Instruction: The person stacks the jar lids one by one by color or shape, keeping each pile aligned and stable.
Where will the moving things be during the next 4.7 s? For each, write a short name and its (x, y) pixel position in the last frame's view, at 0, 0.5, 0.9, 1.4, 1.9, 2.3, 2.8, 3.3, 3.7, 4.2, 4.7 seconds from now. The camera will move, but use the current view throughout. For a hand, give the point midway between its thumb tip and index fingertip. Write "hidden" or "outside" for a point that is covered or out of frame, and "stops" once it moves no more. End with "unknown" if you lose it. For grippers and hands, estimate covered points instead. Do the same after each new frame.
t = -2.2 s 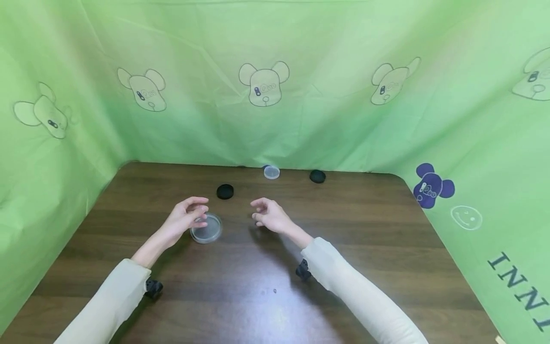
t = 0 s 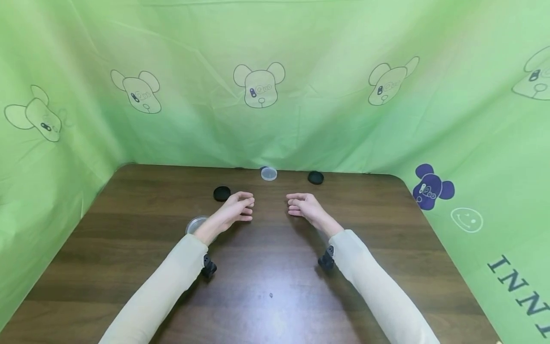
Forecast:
left hand: (268, 197) (275, 189) (275, 182) (273, 178) (272, 173) (275, 170) (276, 170) (277, 172) (279, 175) stops
right hand: (304, 200) (301, 193) (299, 185) (295, 178) (293, 170) (289, 168) (289, 171) stops

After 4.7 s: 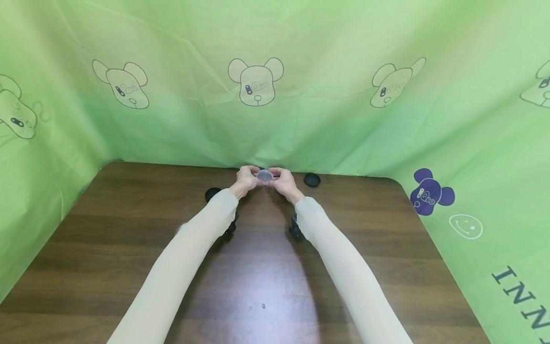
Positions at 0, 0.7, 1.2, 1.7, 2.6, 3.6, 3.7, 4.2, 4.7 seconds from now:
small translucent jar lid: (265, 176) (264, 176) (264, 177) (264, 178) (268, 184) (266, 193) (265, 194) (266, 196) (264, 201)
left hand: (276, 177) (275, 178) (276, 178) (277, 179) (280, 186) (277, 194) (277, 195) (277, 197) (276, 203)
right hand: (282, 175) (281, 176) (281, 177) (281, 179) (285, 186) (284, 194) (283, 195) (283, 197) (282, 201)

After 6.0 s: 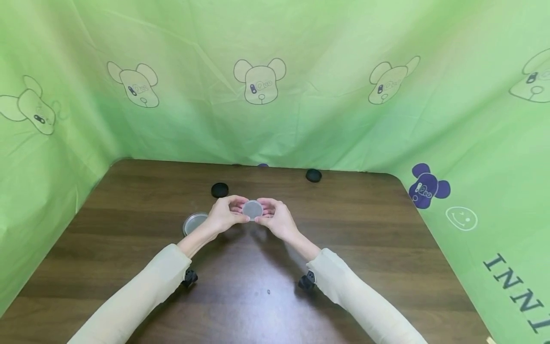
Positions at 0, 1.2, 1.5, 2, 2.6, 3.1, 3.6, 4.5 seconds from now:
small translucent jar lid: (252, 209) (224, 215) (218, 217) (208, 221) (201, 223) stops
left hand: (263, 210) (234, 215) (228, 217) (218, 220) (211, 222) stops
right hand: (270, 211) (243, 215) (237, 215) (228, 220) (221, 222) stops

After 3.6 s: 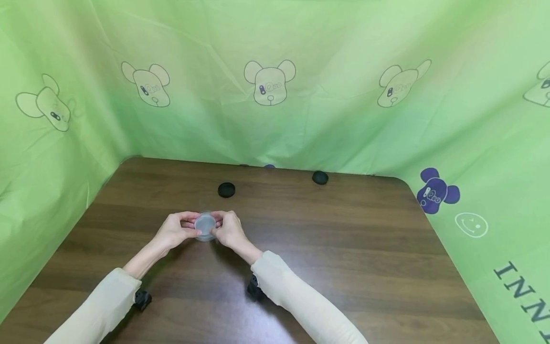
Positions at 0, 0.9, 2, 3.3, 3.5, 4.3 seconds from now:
left hand: (215, 224) (216, 224) (216, 226) (216, 223) (215, 222) (207, 212)

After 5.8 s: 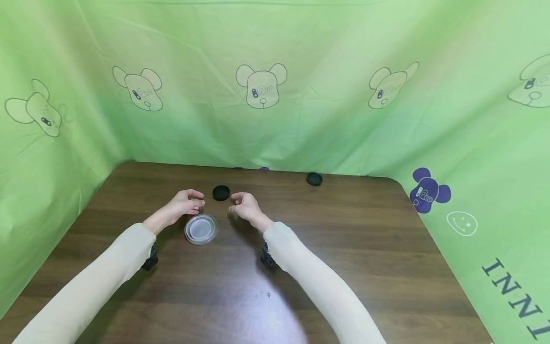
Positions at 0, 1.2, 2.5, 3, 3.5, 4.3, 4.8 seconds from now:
black jar lid: (221, 192) (221, 193) (224, 193) (224, 193) (224, 192) (229, 194) (231, 199)
left hand: (219, 200) (228, 189) (235, 194) (236, 194) (235, 193) (241, 194) (243, 199)
right hand: (244, 204) (244, 192) (243, 193) (242, 192) (242, 192) (247, 193) (249, 197)

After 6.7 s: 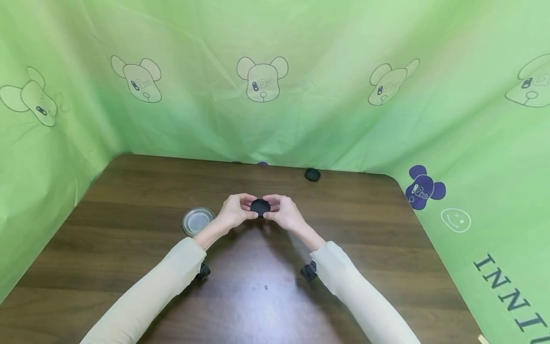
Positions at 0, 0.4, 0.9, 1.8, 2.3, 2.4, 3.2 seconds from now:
black jar lid: (260, 207) (273, 211) (291, 213) (316, 219) (325, 227) (326, 227) (338, 230)
left hand: (272, 208) (284, 212) (303, 212) (328, 220) (337, 227) (339, 229) (351, 231)
right hand: (278, 206) (290, 211) (309, 212) (334, 219) (343, 226) (345, 227) (356, 231)

